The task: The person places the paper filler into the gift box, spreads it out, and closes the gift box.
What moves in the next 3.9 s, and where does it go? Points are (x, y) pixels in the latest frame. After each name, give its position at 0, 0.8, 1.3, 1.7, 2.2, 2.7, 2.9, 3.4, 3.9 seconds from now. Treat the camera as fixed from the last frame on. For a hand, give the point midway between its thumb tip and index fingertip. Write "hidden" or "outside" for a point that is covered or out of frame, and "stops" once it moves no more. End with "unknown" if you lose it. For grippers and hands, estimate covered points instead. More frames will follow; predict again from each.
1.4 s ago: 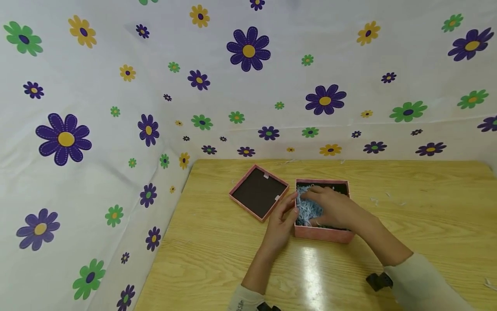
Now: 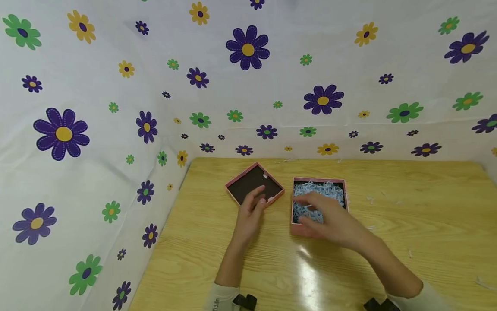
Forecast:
pink gift box lid: (254, 187) (253, 189) (253, 191) (264, 177) (312, 169) (329, 180) (330, 178) (327, 175) (340, 178)
left hand: (264, 192) (233, 197) (232, 198) (239, 188) (282, 176) (299, 182) (299, 180) (302, 177) (304, 181)
right hand: (295, 212) (271, 211) (272, 213) (287, 209) (340, 192) (354, 188) (356, 186) (357, 186) (368, 182)

